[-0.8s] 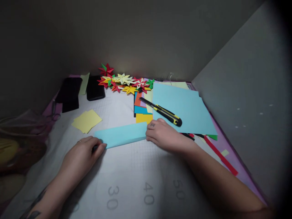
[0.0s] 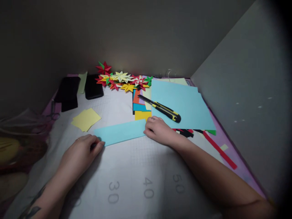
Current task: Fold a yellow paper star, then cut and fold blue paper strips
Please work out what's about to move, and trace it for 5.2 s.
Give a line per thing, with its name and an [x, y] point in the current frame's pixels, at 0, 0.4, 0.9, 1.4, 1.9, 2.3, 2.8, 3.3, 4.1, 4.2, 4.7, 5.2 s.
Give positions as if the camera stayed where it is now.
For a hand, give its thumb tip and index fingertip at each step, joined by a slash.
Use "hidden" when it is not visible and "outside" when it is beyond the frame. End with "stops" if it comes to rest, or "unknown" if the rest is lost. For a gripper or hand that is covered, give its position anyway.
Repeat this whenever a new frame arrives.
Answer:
folded light blue paper strip: [120, 133] [121, 133] [121, 133] [121, 133] [121, 133] [124, 132] [125, 132] [122, 133] [121, 132] [120, 132] [119, 132] [114, 130]
black and yellow utility knife: [162, 109] [162, 109] [162, 109] [162, 109] [162, 109] [162, 109] [162, 109] [162, 109] [162, 109] [162, 109] [162, 109] [155, 108]
left hand: [103, 142]/[98, 149] [97, 145]/[94, 151] [98, 144]/[93, 151] [97, 145]/[92, 151] [96, 145]/[100, 138] [99, 148]/[120, 143] [100, 146]/[119, 142] [93, 154]/[111, 145] [123, 160]/[121, 140] [120, 163]/[116, 141] [110, 161]/[102, 143] [120, 139]/[128, 131]
right hand: [146, 130]/[149, 134] [146, 130]/[150, 134] [145, 131]/[149, 134] [146, 130]/[149, 134] [147, 131]/[146, 130] [147, 131]/[145, 132] [145, 132]/[142, 134] [142, 145]/[139, 137] [124, 160]/[120, 141] [128, 158]/[124, 140] [147, 151]/[145, 136] [162, 114]/[158, 106]

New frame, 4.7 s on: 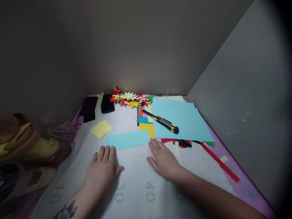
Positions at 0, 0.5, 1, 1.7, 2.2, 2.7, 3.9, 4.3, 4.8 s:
folded light blue paper strip: [127, 140] [123, 138] [119, 137] [119, 138] [119, 138] [124, 139] stops
black and yellow utility knife: [162, 122] [157, 121] [158, 135] [157, 137] [156, 139] [156, 136] [154, 137] [152, 139] [151, 142]
left hand: [119, 164]/[113, 148] [128, 146]/[134, 140] [131, 150]/[133, 139] [131, 149]/[133, 138] [131, 149]/[133, 137] [125, 147]/[130, 134] [119, 147]/[127, 144] stops
right hand: [150, 157]/[149, 145] [163, 126]/[160, 119] [168, 137]/[158, 132] [168, 139]/[156, 134] [166, 141]/[154, 136] [166, 138]/[155, 133] [163, 139]/[152, 135] [161, 140]/[150, 137] [159, 143]/[148, 139]

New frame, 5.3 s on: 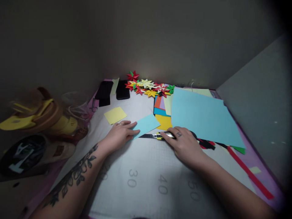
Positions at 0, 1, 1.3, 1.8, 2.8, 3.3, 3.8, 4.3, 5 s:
black and yellow utility knife: [166, 136] [161, 138] [158, 139] [154, 144] [164, 136] [154, 140] [153, 142] [146, 144] [161, 122]
left hand: [133, 136]/[139, 133] [133, 134]/[139, 133] [132, 134]/[139, 133] [133, 134]/[139, 133] [128, 137]/[138, 133] [128, 134]/[138, 135] [128, 135]/[138, 136] [129, 135]/[138, 136] [127, 132]/[137, 130]
right hand: [172, 138]/[161, 133] [167, 140]/[157, 135] [165, 141]/[155, 136] [165, 145]/[152, 140] [174, 140]/[161, 133] [165, 144]/[151, 137] [163, 144]/[150, 138] [157, 147]/[144, 141] [173, 131]/[163, 122]

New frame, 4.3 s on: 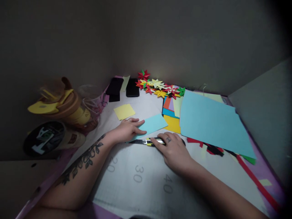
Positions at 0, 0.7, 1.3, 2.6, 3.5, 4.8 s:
black and yellow utility knife: [156, 142] [173, 122] [204, 116] [204, 116] [204, 116] [237, 119]
left hand: [137, 132]/[146, 134] [136, 129]/[145, 128] [143, 139]/[142, 135] [139, 124]/[138, 127] [142, 147]/[141, 136] [143, 131]/[146, 119]
right hand: [165, 146]/[152, 139] [183, 133]/[174, 123] [172, 131]/[168, 121] [193, 128]/[188, 119] [154, 149]/[156, 135] [225, 126]/[243, 115]

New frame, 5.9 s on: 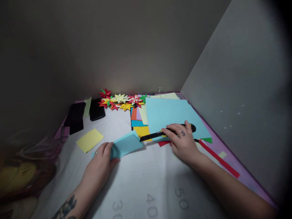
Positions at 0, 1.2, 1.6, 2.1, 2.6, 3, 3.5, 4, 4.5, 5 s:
folded light blue paper strip: [119, 148] [119, 147] [119, 147] [119, 147] [119, 147] [113, 152] [113, 152] [113, 152] [115, 154] [114, 162]
black and yellow utility knife: [167, 132] [166, 132] [167, 132] [166, 132] [163, 136] [155, 142] [155, 147] [156, 151] [156, 147] [151, 144]
left hand: [115, 156]/[113, 144] [115, 156]/[114, 144] [115, 156]/[113, 145] [115, 156]/[113, 145] [119, 157]/[120, 144] [131, 166]/[132, 148] [131, 165]/[131, 147] [131, 165]/[131, 147] [112, 153]/[112, 148] [109, 159]/[120, 152]
right hand: [175, 137]/[163, 131] [174, 137]/[162, 131] [174, 136]/[162, 131] [173, 136]/[162, 131] [167, 139]/[155, 136] [155, 145]/[145, 142] [154, 150]/[146, 145] [154, 154]/[146, 149] [158, 149]/[148, 146] [153, 147]/[144, 145]

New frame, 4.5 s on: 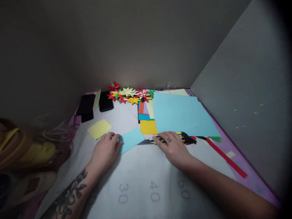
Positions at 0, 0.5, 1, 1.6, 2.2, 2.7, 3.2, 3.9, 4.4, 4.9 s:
folded light blue paper strip: [122, 143] [121, 150] [121, 150] [121, 151] [122, 151] [122, 152] [122, 151] [121, 149] [111, 139] [118, 145]
black and yellow utility knife: [162, 139] [157, 137] [155, 141] [154, 145] [147, 150] [143, 155] [129, 166] [165, 127] [169, 123] [167, 135]
left hand: [120, 141]/[120, 138] [116, 147]/[126, 142] [115, 148]/[127, 141] [115, 149]/[127, 142] [117, 149]/[127, 143] [117, 150]/[127, 143] [117, 151]/[127, 143] [123, 153]/[118, 141] [109, 146]/[118, 137] [126, 152]/[125, 144]
right hand: [163, 141]/[154, 138] [159, 140]/[149, 137] [157, 143]/[148, 141] [155, 148]/[145, 145] [148, 153]/[139, 151] [142, 159]/[133, 156] [128, 173]/[120, 168] [171, 132]/[160, 124] [173, 129]/[166, 119] [170, 136]/[160, 132]

